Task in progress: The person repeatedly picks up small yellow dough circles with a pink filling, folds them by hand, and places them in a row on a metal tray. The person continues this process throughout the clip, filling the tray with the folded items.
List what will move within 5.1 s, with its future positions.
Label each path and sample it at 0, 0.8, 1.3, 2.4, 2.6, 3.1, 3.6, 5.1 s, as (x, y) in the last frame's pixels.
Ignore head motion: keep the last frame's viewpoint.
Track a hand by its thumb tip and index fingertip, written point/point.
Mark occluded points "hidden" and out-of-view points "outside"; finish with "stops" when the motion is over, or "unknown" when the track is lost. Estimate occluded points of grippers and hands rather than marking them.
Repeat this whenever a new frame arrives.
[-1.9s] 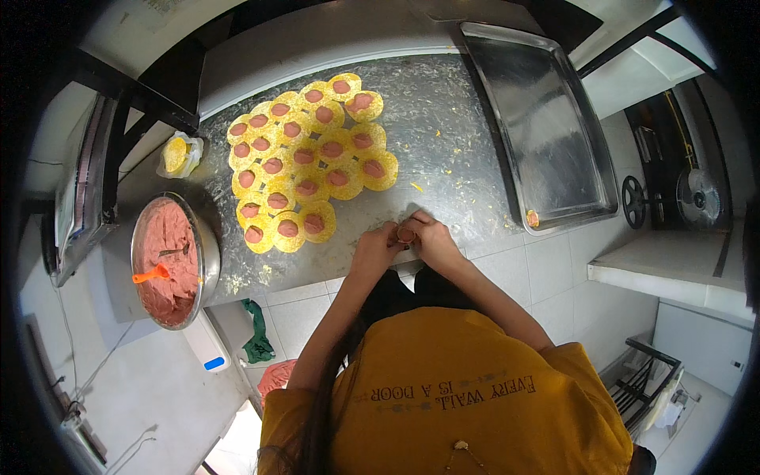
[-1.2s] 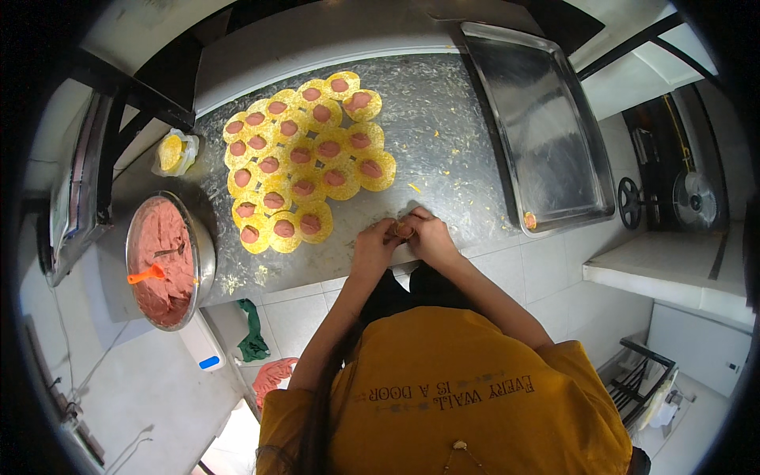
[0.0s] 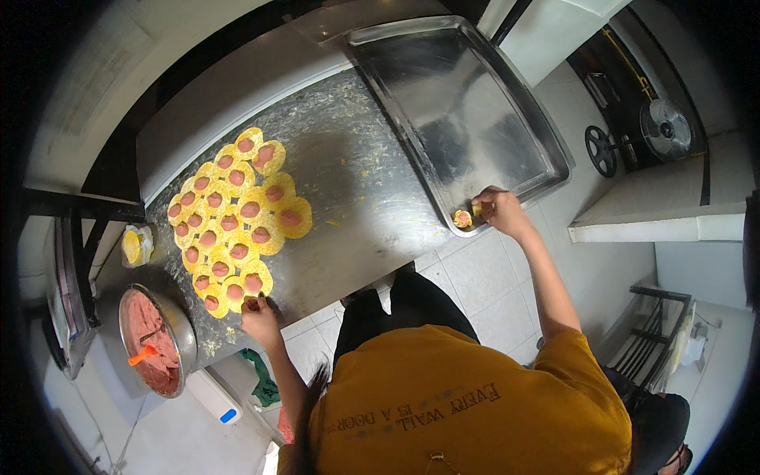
yellow dough circle with pink filling: (254, 281) (255, 281) (263, 294) (276, 291) (279, 289) (307, 286) (307, 285) (320, 284)
left hand: (258, 296)/(255, 303) (258, 295)/(256, 303) (272, 307)/(266, 309) (278, 297)/(272, 291) (286, 297)/(278, 290) (303, 290)/(301, 286) (312, 291)/(303, 278) (324, 288)/(319, 277)
right hand: (485, 212)/(475, 201) (488, 217)/(470, 207) (320, 262)/(314, 254) (297, 286)/(285, 274) (304, 292)/(289, 276) (330, 277)/(314, 266) (327, 280)/(313, 271) (340, 282)/(330, 268)

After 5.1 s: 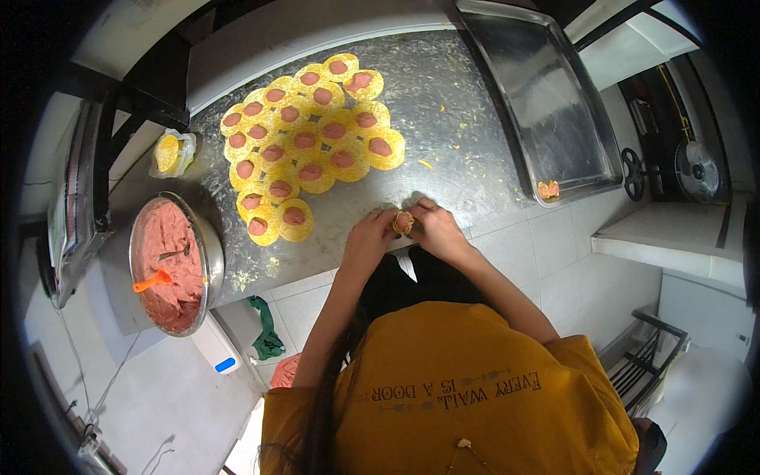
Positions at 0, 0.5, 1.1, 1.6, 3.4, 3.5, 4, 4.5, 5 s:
yellow dough circle with pink filling: (403, 222) (410, 219) (408, 210) (411, 209) (554, 189) (553, 190) (555, 190) (563, 187) (563, 187)
yellow dough circle with pink filling: (293, 218) (293, 218) (293, 218) (293, 218) (293, 218) (293, 218) (293, 218) (294, 223) (298, 256)
left hand: (399, 230)/(395, 217) (407, 227)/(405, 211) (408, 219)/(402, 204) (398, 219)/(396, 202) (384, 226)/(386, 216) (383, 227)/(385, 217) (344, 236)/(339, 230) (293, 241)/(287, 241) (299, 266)/(292, 262)
right hand: (415, 226)/(407, 210) (421, 222)/(414, 209) (418, 213)/(410, 201) (418, 217)/(409, 196) (564, 210)/(546, 180) (563, 212)/(546, 181) (570, 211)/(550, 181) (420, 201)/(401, 187) (317, 236)/(311, 233)

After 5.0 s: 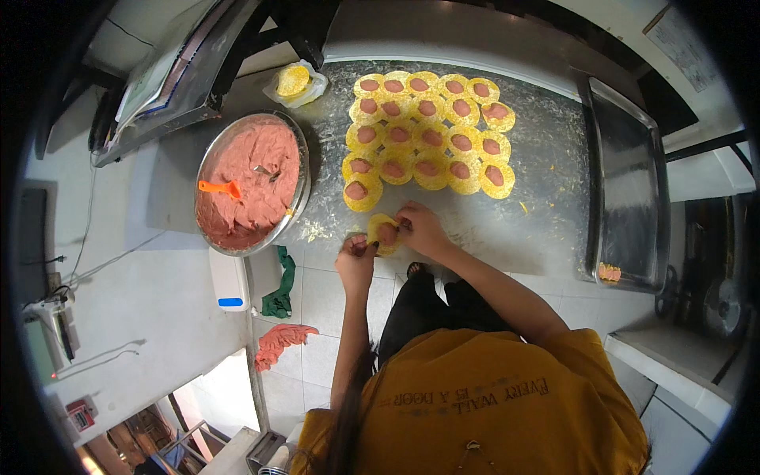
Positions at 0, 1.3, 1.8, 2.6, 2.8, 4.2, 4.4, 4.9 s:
yellow dough circle with pink filling: (385, 234) (487, 234) (495, 239) (502, 245) (504, 249) (513, 243) (557, 253) (631, 272)
left hand: (372, 244)/(366, 237) (464, 238)/(465, 229) (478, 245)/(477, 232) (487, 253)/(488, 237) (491, 256)/(488, 243) (491, 248)/(492, 233) (419, 221)/(417, 216) (341, 209)/(332, 212)
right hand: (404, 225)/(400, 220) (493, 239)/(489, 223) (494, 249)/(491, 228) (498, 254)/(496, 239) (501, 257)/(497, 240) (506, 250)/(502, 236) (501, 259)/(492, 245) (621, 276)/(623, 263)

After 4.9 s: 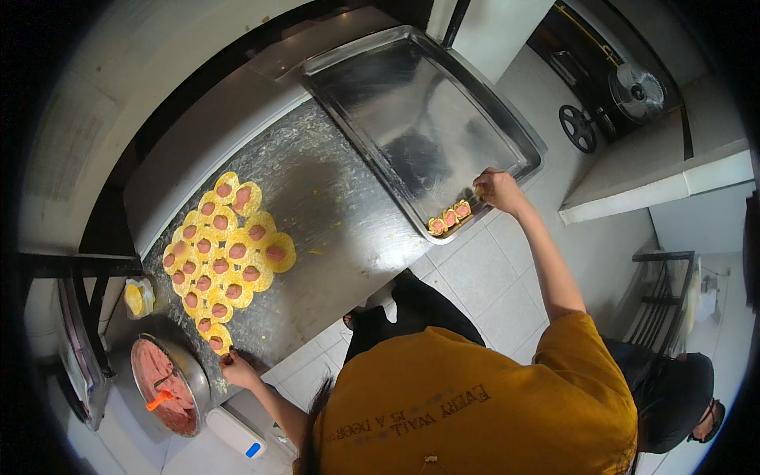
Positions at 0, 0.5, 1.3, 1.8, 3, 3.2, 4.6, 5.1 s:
yellow dough circle with pink filling: (479, 191) (472, 198) (473, 200) (459, 212) stops
yellow dough circle with pink filling: (218, 342) (218, 342) (220, 342) (217, 343) (302, 301) (302, 297) (329, 299) (335, 298)
left hand: (231, 352)/(228, 357) (230, 351)/(227, 357) (226, 352)/(225, 362) (223, 354)/(224, 355) (301, 301)/(297, 291) (300, 299)/(296, 292) (336, 303)/(320, 283) (343, 302)/(334, 295)
right hand: (482, 196)/(473, 184) (476, 201)/(466, 193) (479, 220)/(459, 197) (455, 218)/(430, 183) (325, 291)/(316, 282) (323, 290)/(314, 276) (352, 293)/(338, 285) (361, 292)/(352, 285)

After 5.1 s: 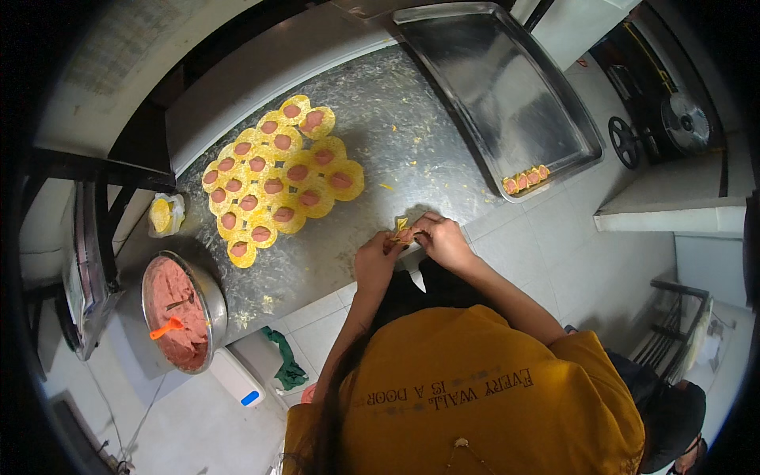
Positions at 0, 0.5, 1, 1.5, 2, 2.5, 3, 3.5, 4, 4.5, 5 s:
yellow dough circle with pink filling: (403, 234) (407, 231) (405, 236) (406, 232) (409, 234) (409, 235) (409, 236) (408, 232) (411, 232) (401, 242) (516, 168)
left hand: (401, 245)/(392, 237) (402, 244)/(393, 230) (403, 244)/(398, 229) (400, 244)/(394, 232) (409, 242)/(403, 227) (404, 243)/(401, 230) (406, 243)/(402, 232) (404, 240)/(402, 224) (409, 239)/(404, 230) (396, 250)/(393, 237) (243, 275)/(239, 280)
right hand: (422, 238)/(415, 228) (427, 238)/(416, 221) (416, 236)/(409, 225) (418, 236)/(411, 224) (419, 237)/(412, 224) (419, 238)/(412, 223) (418, 240)/(412, 228) (417, 236)/(413, 219) (418, 232)/(413, 221) (413, 243)/(402, 231) (518, 181)/(515, 165)

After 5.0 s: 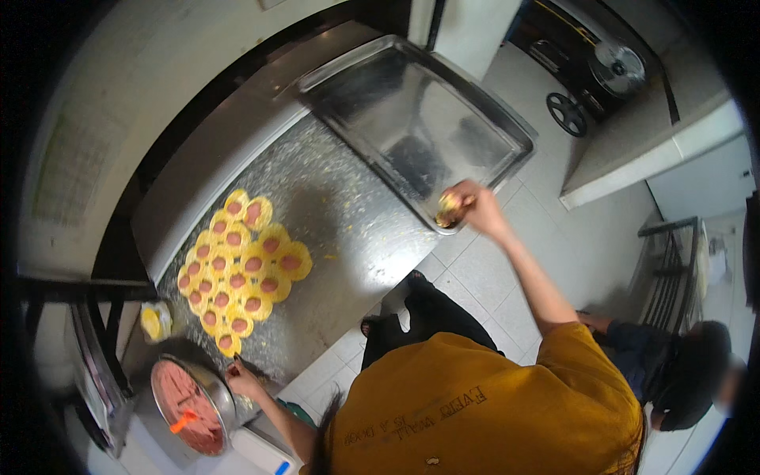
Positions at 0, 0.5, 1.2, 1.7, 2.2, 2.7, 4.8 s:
yellow dough circle with pink filling: (450, 201) (483, 187) (482, 189) (489, 187) stops
yellow dough circle with pink filling: (227, 342) (227, 342) (233, 346) (255, 332) (360, 280) (355, 281) (375, 295)
left hand: (237, 359)/(235, 364) (230, 349)/(230, 358) (228, 360)/(228, 356) (241, 343)/(241, 327) (348, 289)/(346, 275) (355, 291)/(348, 277) (381, 301)/(372, 294)
right hand: (456, 211)/(448, 198) (484, 189)/(476, 184) (481, 193)/(474, 188) (397, 246)/(383, 234) (378, 271)/(371, 267) (370, 281)/(364, 273) (392, 289)/(376, 280)

